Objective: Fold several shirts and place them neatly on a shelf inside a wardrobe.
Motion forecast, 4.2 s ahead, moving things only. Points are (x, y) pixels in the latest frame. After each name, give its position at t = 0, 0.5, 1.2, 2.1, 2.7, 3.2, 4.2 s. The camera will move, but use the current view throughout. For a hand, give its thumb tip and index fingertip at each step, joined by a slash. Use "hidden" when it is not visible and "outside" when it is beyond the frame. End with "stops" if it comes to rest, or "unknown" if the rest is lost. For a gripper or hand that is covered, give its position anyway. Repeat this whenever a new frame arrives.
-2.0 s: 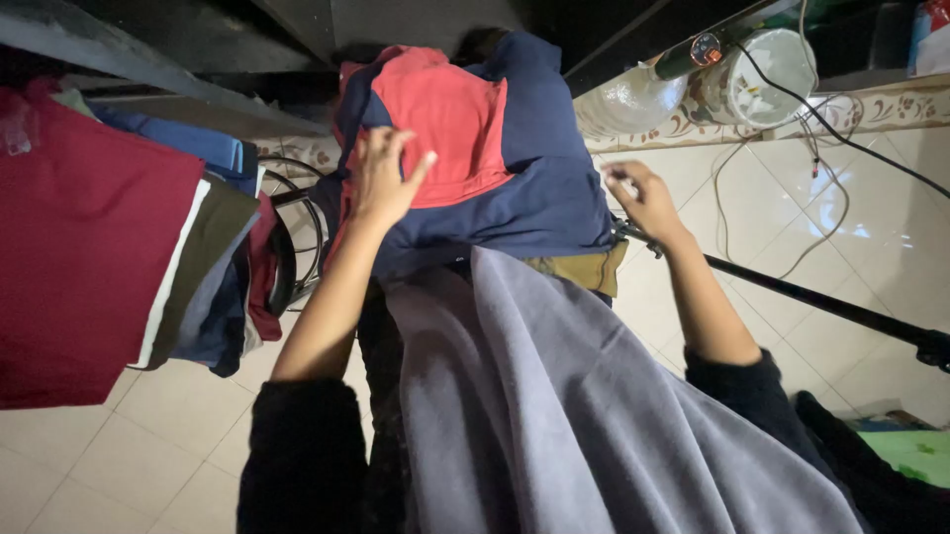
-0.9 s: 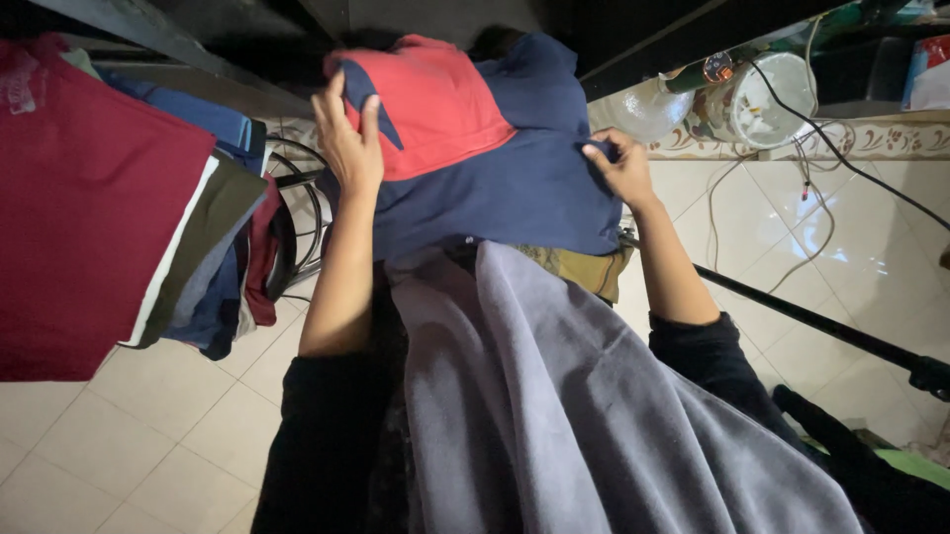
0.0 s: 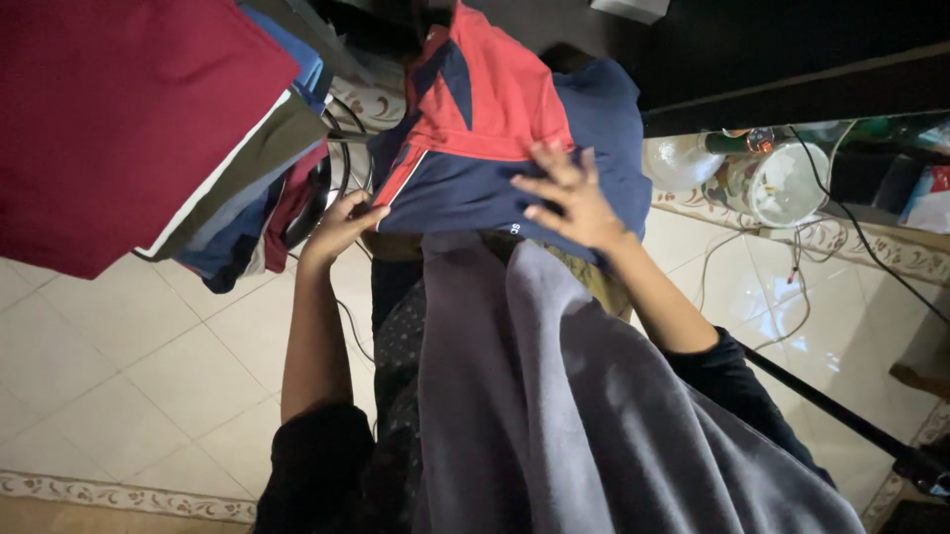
navy and red shirt: (508, 145) (482, 138) (463, 136) (488, 139) (497, 143) (497, 145) (501, 153)
left hand: (387, 211)/(378, 213) (366, 191)/(357, 179) (365, 189)/(349, 184) (382, 173)/(386, 159) (373, 193)/(377, 192) (425, 155)/(420, 146) (451, 188)/(453, 148)
right hand: (531, 208)/(522, 174) (480, 167)/(469, 160) (435, 128)/(417, 103) (573, 188)/(571, 177) (575, 243)/(547, 222) (586, 126)/(587, 117) (538, 187)/(547, 150)

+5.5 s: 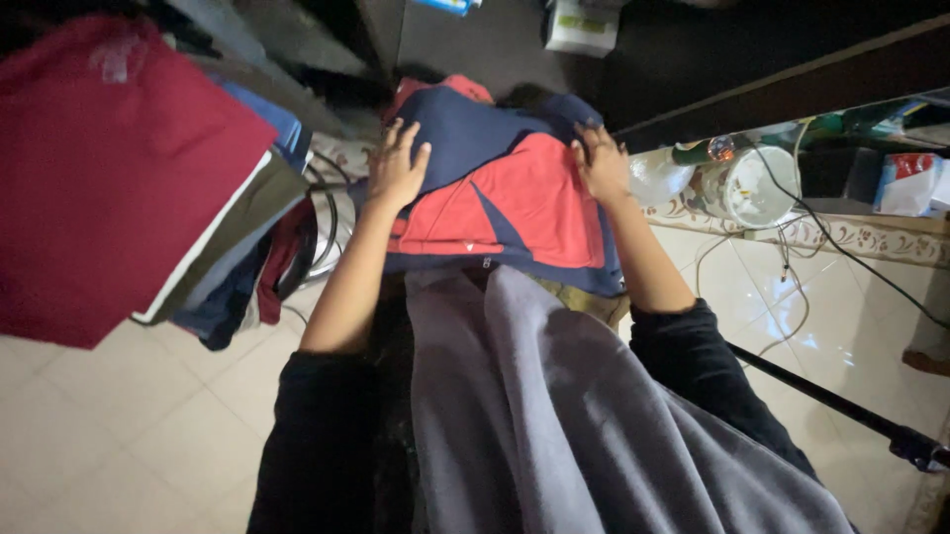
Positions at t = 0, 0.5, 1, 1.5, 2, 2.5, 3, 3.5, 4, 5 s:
navy and red shirt: (496, 184) (496, 197) (501, 203) (505, 201) (523, 202) (518, 203) (523, 199) (523, 210) (515, 211) (499, 215)
left hand: (427, 146)/(414, 121) (438, 129)/(430, 125) (421, 133)/(427, 121) (459, 122)/(437, 102) (472, 112)/(461, 112) (481, 127)/(465, 100) (490, 143)/(513, 126) (502, 153)/(515, 136) (441, 107)/(450, 98) (429, 240)/(431, 209)
right hand: (575, 143)/(579, 123) (581, 159)/(590, 160) (608, 161)/(606, 153) (586, 153)/(603, 141) (622, 139)/(629, 143) (589, 158)/(603, 148) (603, 146)/(615, 136) (591, 182)/(603, 168) (632, 187)/(637, 177) (631, 235)/(638, 227)

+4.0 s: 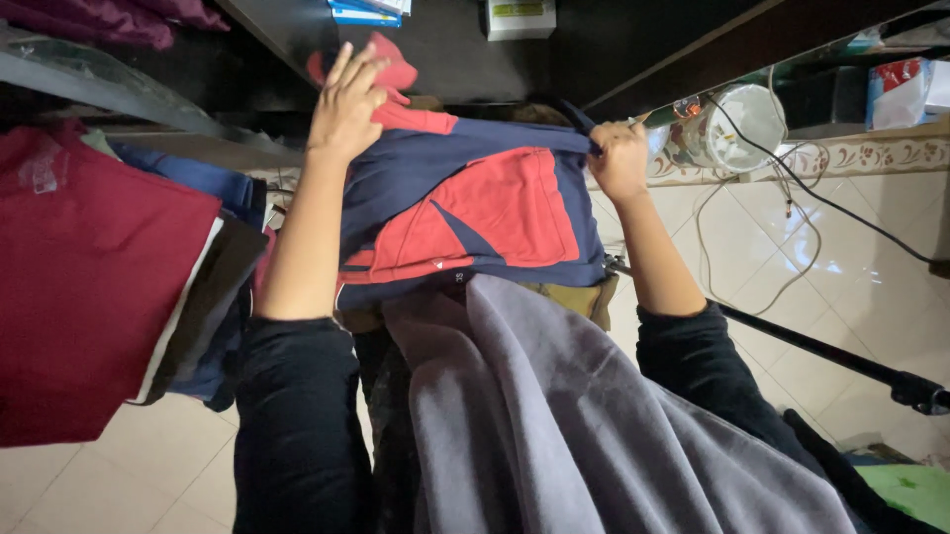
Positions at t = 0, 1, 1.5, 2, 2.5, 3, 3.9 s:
navy and red shirt: (472, 203) (457, 211) (455, 209) (455, 202) (448, 200) (449, 197) (436, 190)
left hand: (373, 113)/(379, 102) (387, 253)/(384, 220) (373, 173)/(362, 178) (424, 155)/(413, 132) (385, 154)/(360, 125) (340, 186)/(313, 180) (318, 182)/(308, 186)
right hand: (589, 153)/(591, 143) (601, 203)/(606, 194) (586, 199)/(587, 177) (539, 134)/(548, 127) (523, 133)/(531, 111) (447, 165)/(436, 133) (406, 254)/(389, 244)

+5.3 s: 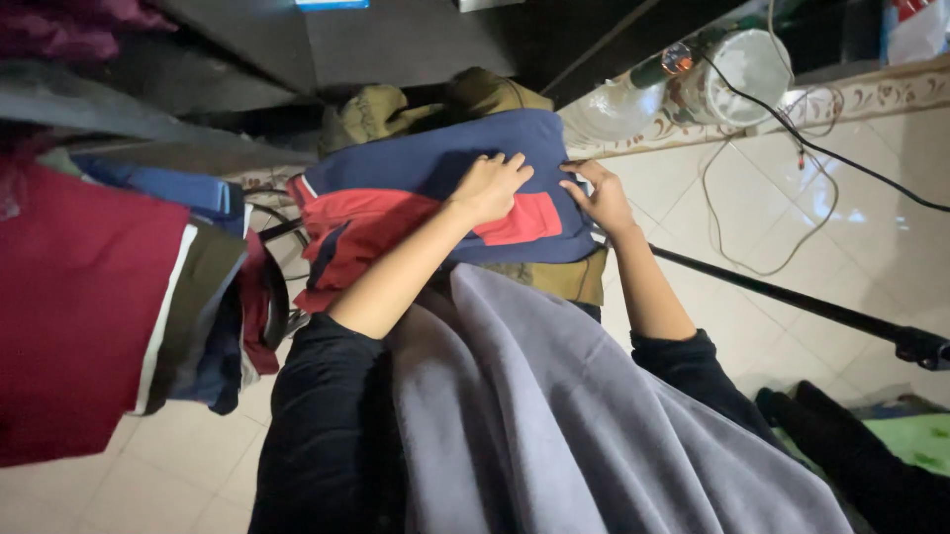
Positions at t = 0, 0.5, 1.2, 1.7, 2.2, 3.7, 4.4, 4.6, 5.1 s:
navy and red shirt: (448, 196) (464, 198) (478, 193) (472, 200) (462, 198) (411, 202) (398, 208) stops
left hand: (506, 192)/(521, 175) (553, 180)/(553, 175) (571, 189)/(575, 170) (500, 172)/(485, 141) (414, 172)/(395, 142) (326, 267)/(300, 236) (307, 281)/(298, 261) (304, 278)/(303, 264) (310, 283)/(291, 275)
right hand: (561, 186)/(564, 165) (594, 187)/(601, 172) (620, 185)/(624, 165) (593, 166)/(590, 159) (489, 173)/(488, 139) (383, 272)/(367, 252) (382, 265)/(368, 240) (361, 296)/(328, 255) (387, 270)/(366, 265)

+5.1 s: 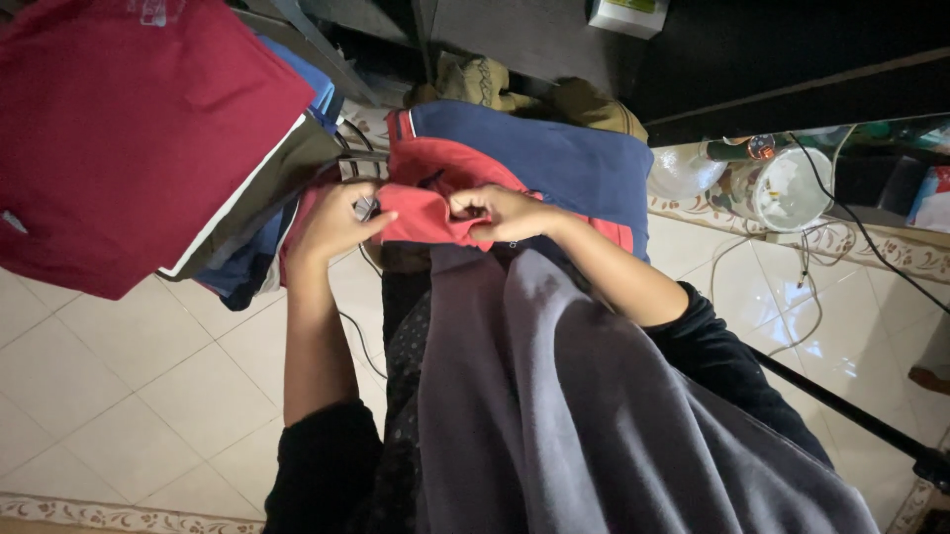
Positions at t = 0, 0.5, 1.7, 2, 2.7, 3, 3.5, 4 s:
left hand: (393, 217)/(375, 203) (429, 196)/(428, 191) (430, 119)/(419, 117) (426, 115)/(414, 108) (507, 176)/(493, 134) (518, 208)/(494, 131) (471, 116)/(462, 89) (426, 104)/(414, 102)
right hand: (472, 237)/(454, 223) (443, 227)/(432, 217) (596, 149)/(589, 156) (605, 145)/(594, 147) (570, 185)/(590, 142) (576, 194)/(590, 153) (602, 140)/(608, 128) (602, 131)/(605, 131)

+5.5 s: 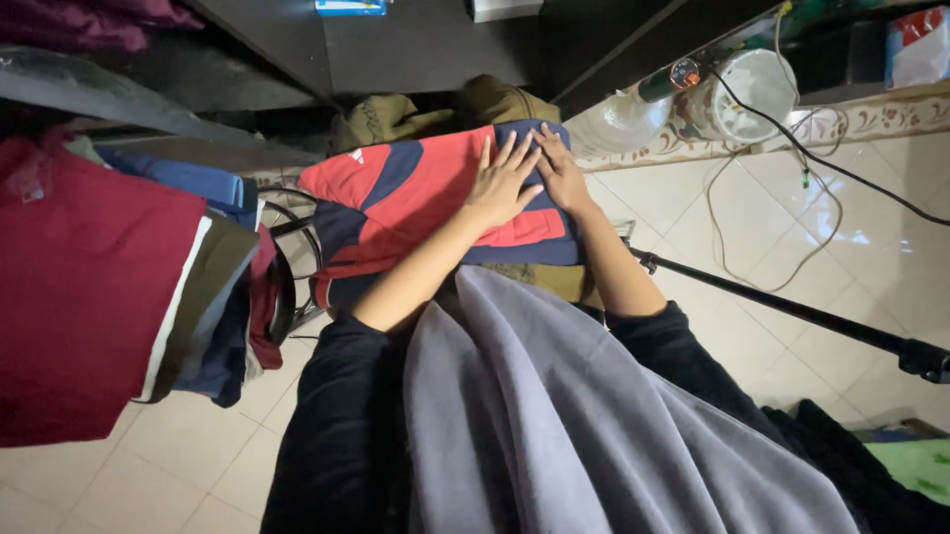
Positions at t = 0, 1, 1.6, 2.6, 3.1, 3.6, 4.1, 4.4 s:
navy and red shirt: (448, 208) (458, 219) (459, 213) (461, 210) (445, 210) (430, 212) (403, 216) (380, 221)
left hand: (537, 188)/(536, 144) (541, 187)/(527, 142) (563, 228)/(560, 180) (560, 203)/(550, 204) (532, 219)/(539, 178) (414, 206)/(394, 173) (316, 273)/(299, 256) (310, 311)/(305, 300)
right hand: (533, 157)/(530, 132) (569, 170)/(549, 185) (573, 185)/(570, 168) (594, 213)/(594, 210) (583, 174)/(577, 163) (483, 175)/(478, 143) (408, 209)/(391, 183) (328, 289)/(306, 267)

